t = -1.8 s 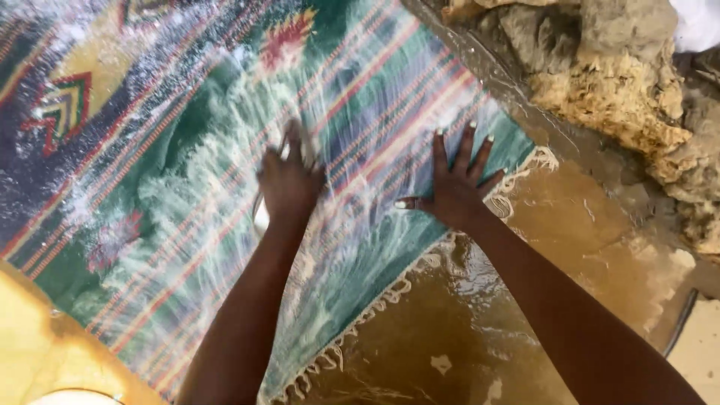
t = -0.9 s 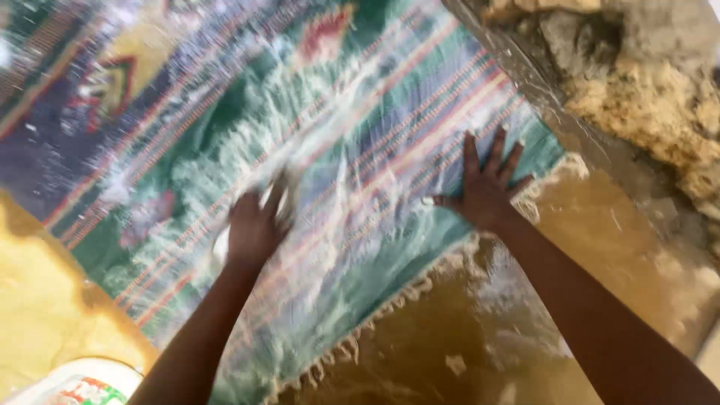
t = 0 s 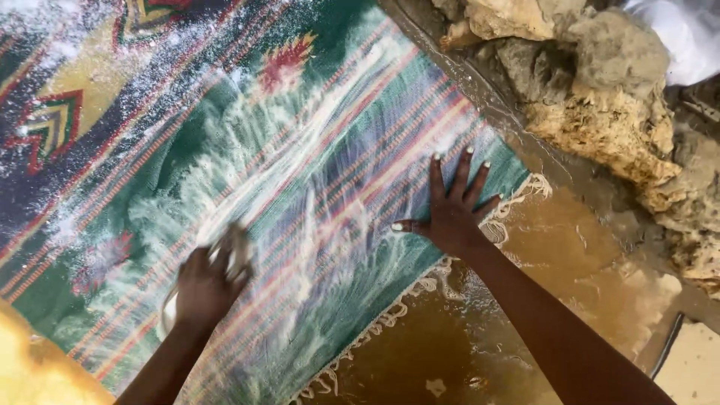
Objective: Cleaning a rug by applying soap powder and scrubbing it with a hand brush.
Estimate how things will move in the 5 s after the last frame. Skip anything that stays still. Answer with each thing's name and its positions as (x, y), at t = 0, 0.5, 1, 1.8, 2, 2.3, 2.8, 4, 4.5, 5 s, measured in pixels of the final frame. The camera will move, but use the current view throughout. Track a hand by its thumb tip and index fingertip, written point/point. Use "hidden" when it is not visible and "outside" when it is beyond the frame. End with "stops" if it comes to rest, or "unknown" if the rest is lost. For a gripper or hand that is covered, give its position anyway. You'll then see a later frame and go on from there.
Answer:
white hand scrub brush: (206, 279) (201, 268) (321, 157) (161, 341) (194, 332) (174, 312) (144, 286) (151, 314) (250, 248) (177, 148)
left hand: (251, 268)/(231, 242) (248, 257)/(218, 229) (369, 153)/(346, 98) (165, 317)/(114, 305) (208, 299)/(161, 288) (198, 281)/(140, 271) (164, 260)/(104, 248) (195, 302)/(167, 268) (290, 233)/(260, 194) (210, 123)/(156, 89)
right hand: (397, 224)/(436, 157) (405, 219)/(446, 149) (405, 221)/(449, 148) (413, 215)/(455, 142) (414, 215)/(453, 141) (410, 219)/(448, 144) (407, 219)/(443, 145) (417, 213)/(456, 140) (418, 215)/(456, 143) (413, 221)/(456, 149)

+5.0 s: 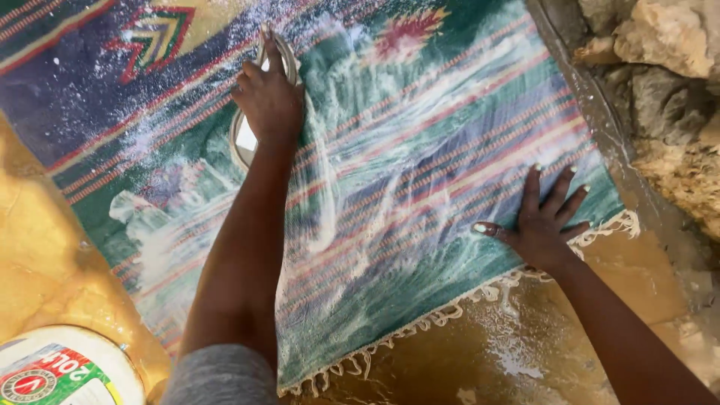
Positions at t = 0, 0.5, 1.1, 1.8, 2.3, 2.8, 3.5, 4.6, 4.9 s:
white hand scrub brush: (264, 101) (322, 44) (396, 25) (438, 119) (351, 147) (428, 40) (365, 82) (165, 202) (384, 54)
left hand: (300, 85)/(265, 38) (359, 35)/outside (431, 20)/outside (464, 130)/(464, 56) (370, 157)/(364, 106) (471, 39)/outside (426, 69)/(407, 24) (212, 190)/(195, 170) (442, 38)/outside
right hand: (479, 228)/(540, 167) (470, 232)/(526, 178) (472, 234)/(523, 181) (453, 264)/(507, 209) (454, 213)/(509, 170) (428, 109)/(445, 75) (449, 87)/(501, 48) (462, 89)/(502, 47) (462, 87)/(497, 50)

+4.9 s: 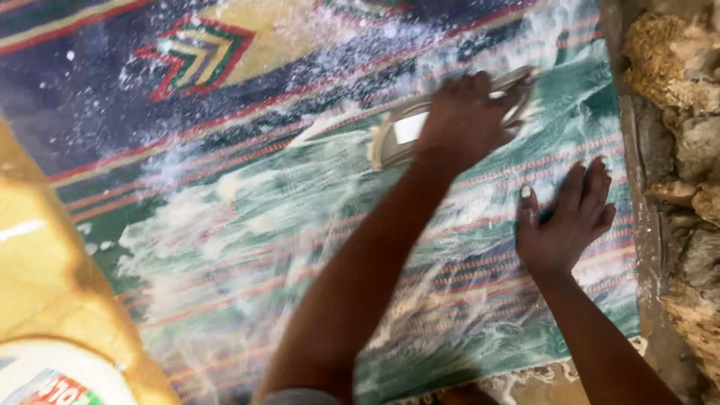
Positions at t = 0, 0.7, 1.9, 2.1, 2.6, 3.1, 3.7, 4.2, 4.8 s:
white hand scrub brush: (450, 118) (320, 162) (97, 278) (141, 333) (180, 190) (99, 211) (333, 92) (448, 51) (224, 117)
left hand: (519, 124)/(526, 77) (384, 159)/(379, 121) (114, 234)/(71, 217) (170, 302)/(132, 278) (234, 170)/(211, 139) (152, 193)/(109, 152) (393, 84)/(389, 41) (522, 59)/outside (285, 93)/(263, 71)

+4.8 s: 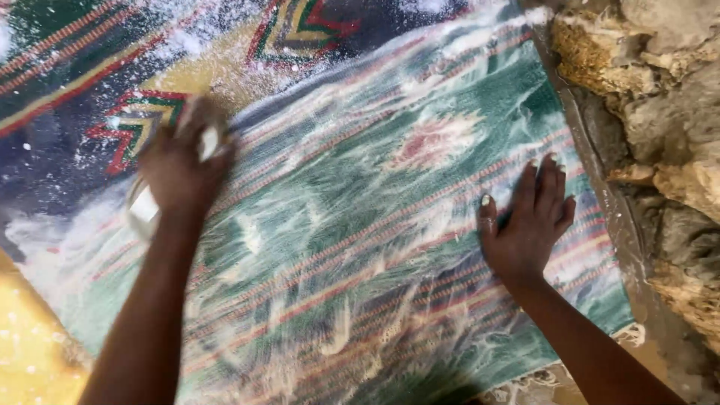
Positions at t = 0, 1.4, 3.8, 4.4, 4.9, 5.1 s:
white hand scrub brush: (178, 171) (184, 268) (37, 232) (216, 182) (232, 162) (253, 135)
left hand: (233, 138)/(209, 121) (212, 248)/(164, 236) (79, 227)/(5, 217) (255, 164)/(197, 121) (267, 138)/(218, 99) (289, 114)/(244, 71)
right hand: (489, 200)/(530, 162) (494, 174)/(550, 198) (543, 186)/(586, 222) (529, 198)/(570, 235) (520, 199)/(568, 235) (516, 200)/(563, 235)

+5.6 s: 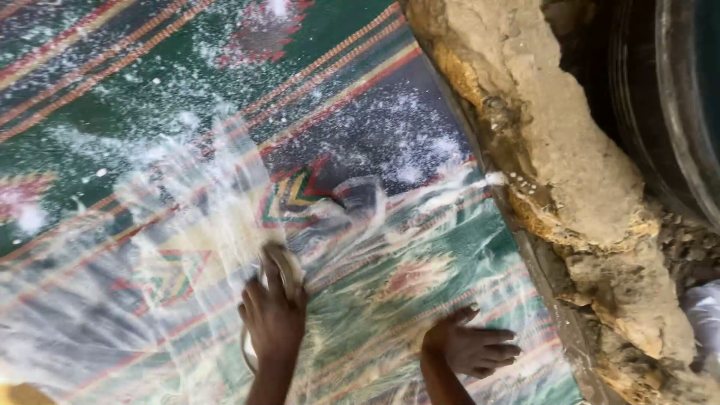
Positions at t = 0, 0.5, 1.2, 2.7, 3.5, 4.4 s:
white hand scrub brush: (271, 306) (236, 330) (245, 223) (277, 270) (178, 286) (321, 162)
left hand: (304, 286)/(264, 253) (264, 315)/(234, 287) (280, 216)/(250, 182) (326, 269)/(318, 245) (200, 246)/(169, 231) (355, 120)/(336, 90)

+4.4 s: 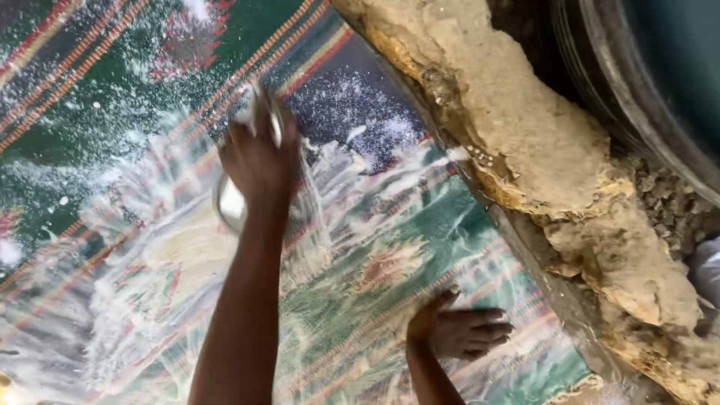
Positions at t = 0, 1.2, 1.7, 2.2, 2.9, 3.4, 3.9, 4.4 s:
white hand scrub brush: (257, 161) (275, 99) (339, 149) (326, 150) (327, 235) (245, 328) (172, 305) (148, 266)
left hand: (285, 114)/(258, 86) (320, 106)/(316, 42) (349, 129)/(351, 96) (361, 126)/(361, 98) (364, 225)/(358, 193) (282, 309)/(246, 276) (209, 287)/(161, 257) (172, 257)/(137, 219)

